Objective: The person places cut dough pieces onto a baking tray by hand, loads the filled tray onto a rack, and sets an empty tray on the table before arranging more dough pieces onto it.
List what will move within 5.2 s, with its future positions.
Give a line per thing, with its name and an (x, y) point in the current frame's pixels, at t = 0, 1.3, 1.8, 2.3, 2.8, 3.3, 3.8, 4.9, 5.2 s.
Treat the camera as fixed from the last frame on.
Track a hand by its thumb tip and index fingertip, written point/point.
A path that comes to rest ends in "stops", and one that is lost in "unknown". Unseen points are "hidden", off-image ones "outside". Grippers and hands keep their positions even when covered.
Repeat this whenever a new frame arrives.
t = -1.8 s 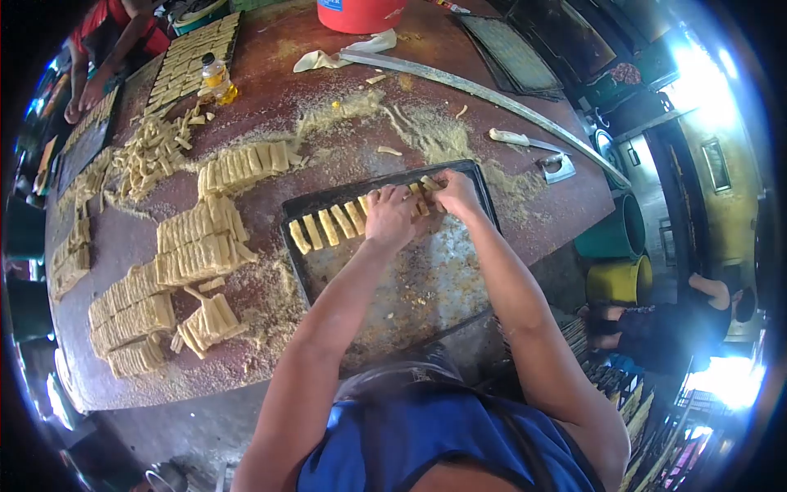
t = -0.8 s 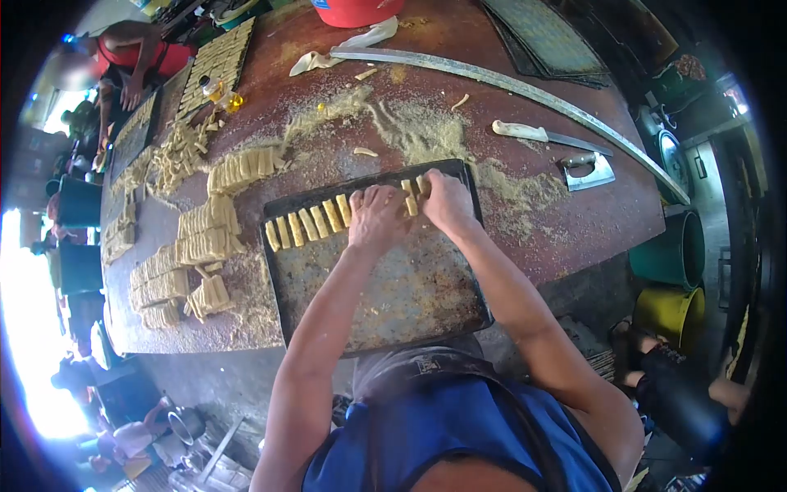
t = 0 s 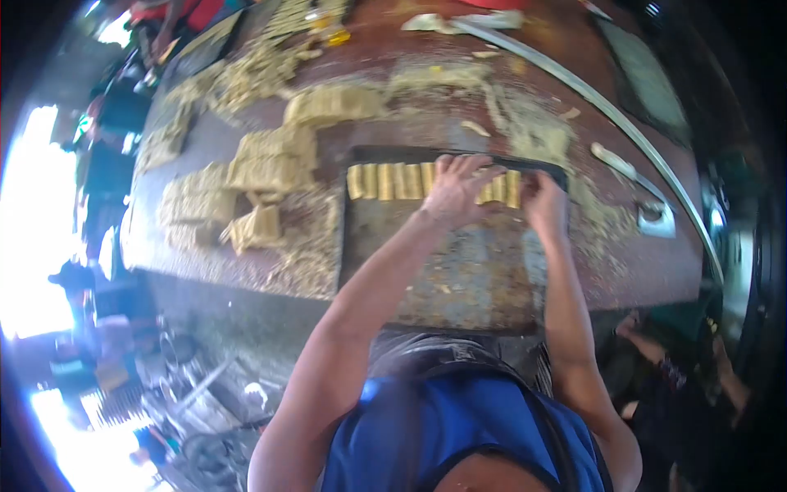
handful of dough sticks: hidden (320, 195) (546, 182) (551, 194) stops
handful of dough sticks: hidden hidden hidden hidden (256, 225) (246, 222) (341, 210) (382, 216) (393, 218)
left hand: (493, 208)/(492, 168) (283, 201)/(280, 180) (530, 183)/(528, 169) (489, 188)/(492, 174) (250, 235)/(240, 211) (254, 249)/(239, 221) (249, 259)/(245, 249) (362, 246)/(360, 221) (378, 246)/(377, 220)
right hand: (524, 185)/(528, 178) (308, 197)/(322, 184) (535, 191)/(542, 175) (558, 185)/(560, 175) (281, 223)/(296, 213) (248, 224)/(265, 217) (337, 214)/(353, 201) (386, 217)/(405, 206) (397, 223)/(416, 211)

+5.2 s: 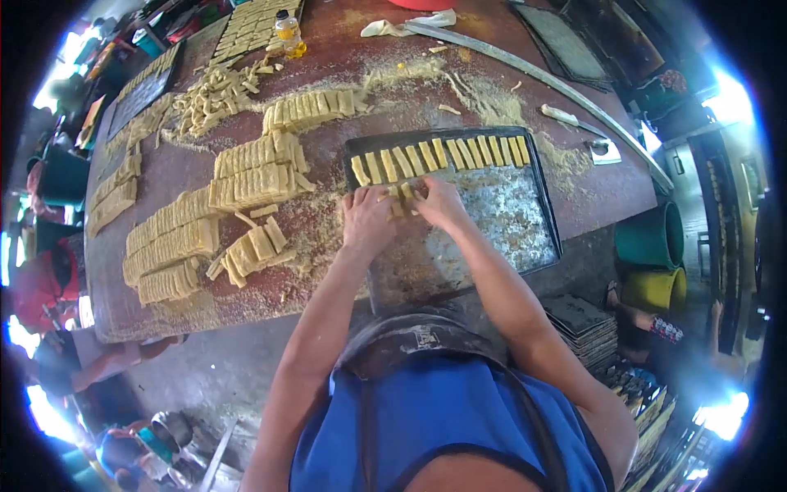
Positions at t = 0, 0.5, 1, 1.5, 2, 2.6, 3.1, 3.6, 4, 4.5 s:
handful of dough sticks: (409, 193) (431, 193) (424, 189) hidden hidden hidden hidden hidden hidden hidden
handful of dough sticks: hidden hidden hidden (259, 241) (251, 233) (399, 183) (453, 182) (464, 179) (475, 177) (484, 182)
left hand: (400, 224)/(394, 200) (419, 217)/(414, 195) (323, 236)/(317, 224) (251, 277)/(227, 252) (251, 269)/(232, 242) (269, 242)/(253, 230) (445, 210)/(434, 189) (436, 210)/(431, 195) (434, 181)/(428, 175) (460, 209)/(452, 187)
right hand: (412, 199)/(423, 187) (425, 194)/(435, 187) (420, 192)/(429, 186) (295, 234)/(309, 208) (253, 247)/(270, 231) (389, 183)/(401, 174) (447, 188)/(458, 177) (458, 190)/(470, 178) (468, 184)/(477, 179) (481, 186)/(485, 179)

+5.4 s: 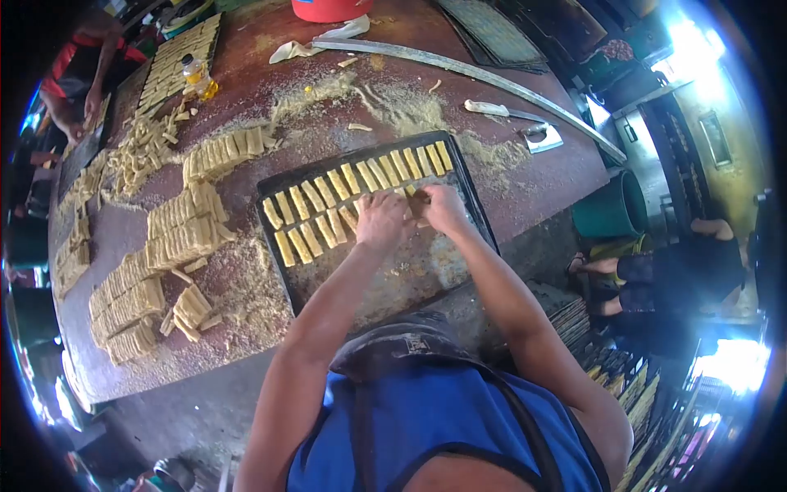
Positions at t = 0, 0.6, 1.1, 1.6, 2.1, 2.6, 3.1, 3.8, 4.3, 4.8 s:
handful of dough sticks: (413, 193) (440, 210) (435, 188) (434, 181) (410, 196) (431, 191) (426, 194) hidden hidden hidden
dough stick: hidden (414, 238) (418, 246) (409, 212) (379, 214) (392, 211) hidden hidden hidden hidden
handful of dough sticks: hidden hidden hidden hidden hidden hidden hidden (191, 294) (222, 254) (442, 186)
left hand: (411, 225)/(403, 204) (418, 197)/(406, 187) (424, 257)/(420, 240) (415, 192)/(413, 189) (385, 231)/(380, 213) (387, 230)/(385, 210) (389, 221)/(380, 203) (182, 321)/(172, 312) (175, 320)/(166, 313) (255, 283)/(248, 272)
right hand: (421, 198)/(420, 191) (439, 215)/(434, 198) (435, 192)/(438, 184) (433, 191)/(433, 185) (405, 201)/(411, 200) (433, 198)/(436, 189) (418, 193)/(418, 182) (190, 304)/(202, 295) (212, 258)/(216, 251) (444, 189)/(446, 180)

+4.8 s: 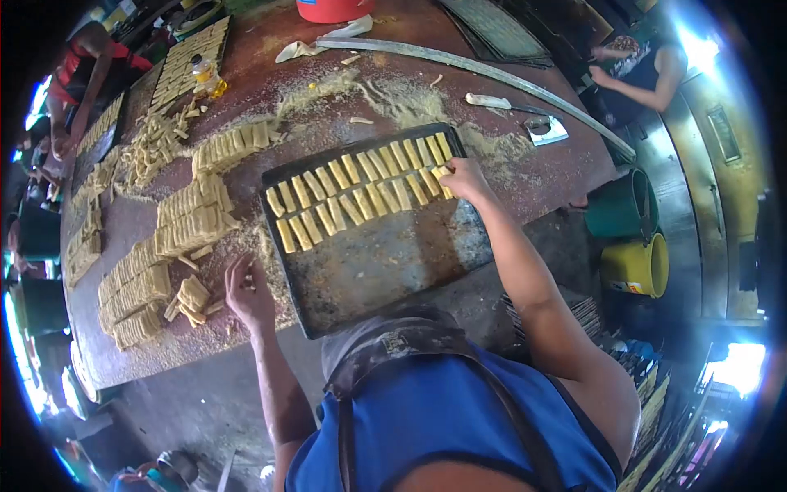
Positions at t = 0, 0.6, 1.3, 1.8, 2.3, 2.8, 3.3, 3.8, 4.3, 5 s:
handful of dough sticks: (443, 177) (403, 189) (294, 268) (292, 270) (292, 270) (292, 270) (292, 270) hidden hidden hidden
handful of dough sticks: hidden hidden (184, 296) (182, 294) (184, 290) (305, 247) (310, 255) (324, 252) (350, 247) (364, 241)
left hand: (253, 265)/(248, 255) (238, 288)/(231, 281) (213, 305)/(209, 295) (184, 313)/(174, 299) (183, 315)/(174, 299) (220, 316)/(214, 306) (307, 287)/(296, 271) (310, 290)/(302, 261) (338, 280)/(328, 254) (320, 275)/(312, 258)
right hand: (444, 178)/(447, 171) (398, 191)/(407, 179) (285, 255)/(292, 249) (183, 294)/(199, 276) (182, 288)/(192, 275) (302, 258)/(310, 245) (310, 262)/(320, 248) (326, 256)/(335, 248) (350, 243)/(360, 233) (361, 239)/(365, 227)

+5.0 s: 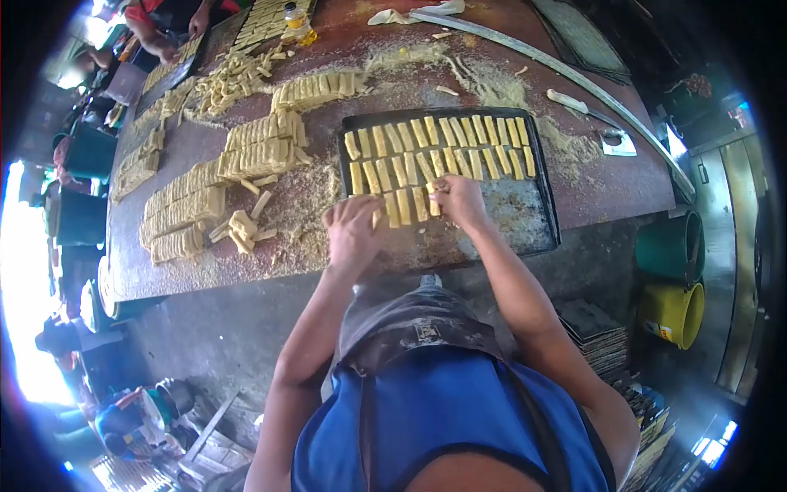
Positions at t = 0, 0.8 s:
left hand: (384, 220)/(380, 201) (232, 237)/(223, 224)
right hand: (430, 196)/(436, 187) (237, 230)/(248, 209)

